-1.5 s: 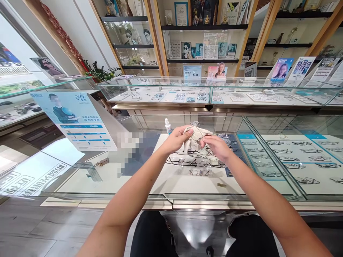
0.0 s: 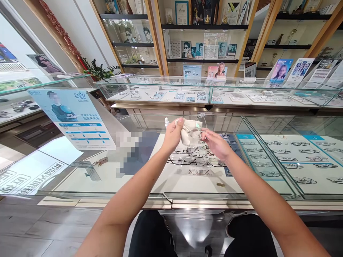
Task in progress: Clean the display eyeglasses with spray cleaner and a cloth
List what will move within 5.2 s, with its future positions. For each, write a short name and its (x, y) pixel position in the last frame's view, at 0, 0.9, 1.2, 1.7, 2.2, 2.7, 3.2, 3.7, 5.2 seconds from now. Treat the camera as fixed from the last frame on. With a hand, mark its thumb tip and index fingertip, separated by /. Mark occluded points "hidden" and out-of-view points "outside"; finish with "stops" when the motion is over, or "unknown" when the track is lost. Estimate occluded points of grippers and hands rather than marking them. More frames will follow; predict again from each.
cream cleaning cloth: (189, 131) (161, 149) (149, 147) stops
thin metal-frame eyeglasses: (202, 126) (212, 120) (205, 126) (201, 132) (201, 133) (201, 133) (201, 126) (205, 107) (212, 66)
left hand: (185, 117)/(186, 127) (172, 134)/(168, 135) (199, 136)/(196, 115) (203, 140)/(200, 122) (203, 140)/(200, 126) (203, 139)/(200, 126) (197, 131)/(187, 119) (199, 110)/(182, 93) (202, 81)/(164, 35)
right hand: (204, 133)/(203, 140) (216, 125)/(215, 132) (211, 131)/(212, 140) (207, 137)/(211, 146) (206, 135)/(206, 144) (210, 130)/(206, 143) (215, 131)/(217, 121) (217, 115)/(225, 102) (226, 84)/(242, 57)

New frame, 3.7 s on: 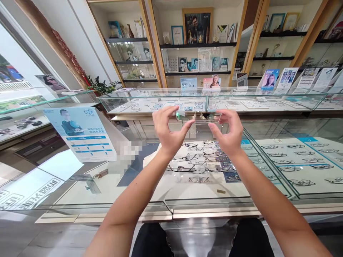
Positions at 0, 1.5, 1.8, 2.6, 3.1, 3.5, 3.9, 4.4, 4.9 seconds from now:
thin metal-frame eyeglasses: (199, 117) (201, 87) stops
left hand: (195, 120)/(179, 106) (194, 98)/(163, 69) (193, 97)/(165, 71) (191, 96)/(169, 76) stops
right hand: (210, 124)/(216, 112) (213, 99)/(223, 80) (214, 99)/(226, 76) (213, 100)/(224, 76) (213, 100)/(225, 76) (214, 99)/(227, 71) (215, 98)/(224, 72) (215, 98)/(227, 69) (215, 98)/(225, 71)

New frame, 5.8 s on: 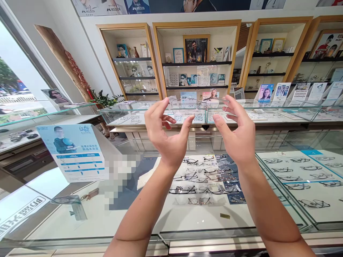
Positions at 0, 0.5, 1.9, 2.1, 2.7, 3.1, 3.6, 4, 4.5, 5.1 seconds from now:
thin metal-frame eyeglasses: (202, 106) (202, 106) (203, 107) (202, 108) (200, 125) (197, 141) (196, 143) stops
left hand: (191, 117)/(167, 97) (190, 117)/(167, 95) (192, 117)/(167, 98) (193, 119)/(169, 98) (192, 135)/(175, 120) (191, 147)/(179, 136) (192, 148)/(180, 139) (193, 148)/(183, 139) stops
right hand: (215, 117)/(223, 94) (214, 117)/(224, 95) (233, 109)/(225, 100) (232, 107)/(224, 103) (225, 127)/(221, 122) (215, 141)/(212, 138) (213, 141)/(210, 140) (213, 141)/(210, 140) (213, 141)/(210, 141) (211, 145)/(208, 145)

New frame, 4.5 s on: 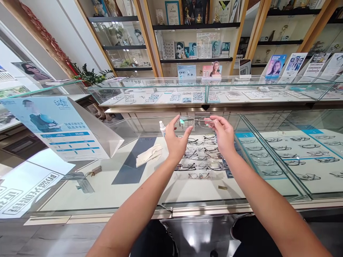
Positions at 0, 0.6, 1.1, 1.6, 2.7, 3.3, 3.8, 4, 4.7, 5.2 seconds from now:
thin metal-frame eyeglasses: (195, 122) (194, 123) (200, 129) (203, 126) (210, 138) stops
black-frame eyeglasses: (192, 141) (192, 141) (192, 141) (192, 141) (190, 141) (189, 141) (190, 141) (191, 140) (188, 134) (196, 134)
left hand: (192, 126)/(180, 116) (192, 127)/(180, 116) (199, 133)/(191, 120) (194, 127)/(188, 122) (187, 141)/(186, 143) (182, 148)/(183, 149) (188, 139)/(189, 139) (184, 141)/(187, 138) (182, 135)/(184, 136) (195, 134)/(192, 135)
right hand: (214, 118)/(210, 118) (211, 123)/(208, 123) (202, 128)/(203, 130) (204, 125)/(204, 127) (210, 123)/(210, 131) (208, 125)/(207, 131) (203, 142)/(201, 129) (203, 142)/(201, 130) (203, 139)/(202, 129) (201, 135)/(202, 129)

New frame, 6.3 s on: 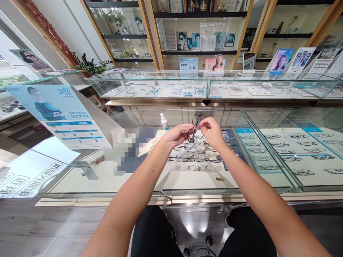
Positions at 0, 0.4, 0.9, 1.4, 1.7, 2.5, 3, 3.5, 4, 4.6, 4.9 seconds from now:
black-frame eyeglasses: (196, 127) (197, 126) (194, 122) (192, 120) (192, 122) (196, 123) (196, 124) (194, 123) (190, 121) (179, 113) (184, 117)
left hand: (195, 127)/(191, 128) (197, 128)/(192, 129) (195, 124)/(190, 126) (192, 122)/(188, 124) (195, 125)/(190, 126) (198, 127)/(192, 127) (199, 127)/(193, 128) (198, 125)/(192, 126) (194, 120)/(188, 123) (183, 113)/(177, 116) (187, 115)/(182, 119)
right hand: (202, 129)/(200, 127) (200, 127)/(201, 125) (196, 124)/(199, 126) (212, 113)/(213, 117) (214, 112)/(215, 116) (200, 125)/(197, 120) (200, 125)/(197, 118) (201, 124)/(198, 117) (204, 122)/(202, 116) (207, 122)/(206, 125) (208, 121)/(206, 122)

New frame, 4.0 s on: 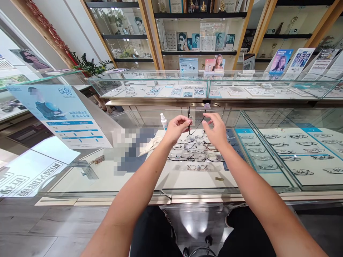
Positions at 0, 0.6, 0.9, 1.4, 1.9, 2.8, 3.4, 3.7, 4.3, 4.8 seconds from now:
black-frame eyeglasses: (190, 121) (179, 113) (184, 117) (194, 122) (196, 123) (202, 124) (196, 122) (196, 122) (200, 119) (201, 118)
left hand: (194, 120)/(188, 123) (183, 113)/(177, 116) (187, 115)/(182, 119) (197, 123)/(191, 125) (198, 124)/(193, 126) (203, 129)/(198, 130) (198, 124)/(192, 126) (198, 126)/(195, 127) (172, 124)/(164, 119) (171, 113)/(172, 114)
right hand: (204, 122)/(202, 116) (207, 122)/(206, 125) (208, 121)/(206, 122) (195, 128)/(194, 122) (202, 122)/(204, 115) (209, 114)/(206, 114) (192, 130)/(191, 125) (194, 128)/(191, 127) (197, 124)/(195, 122) (199, 121)/(195, 124)

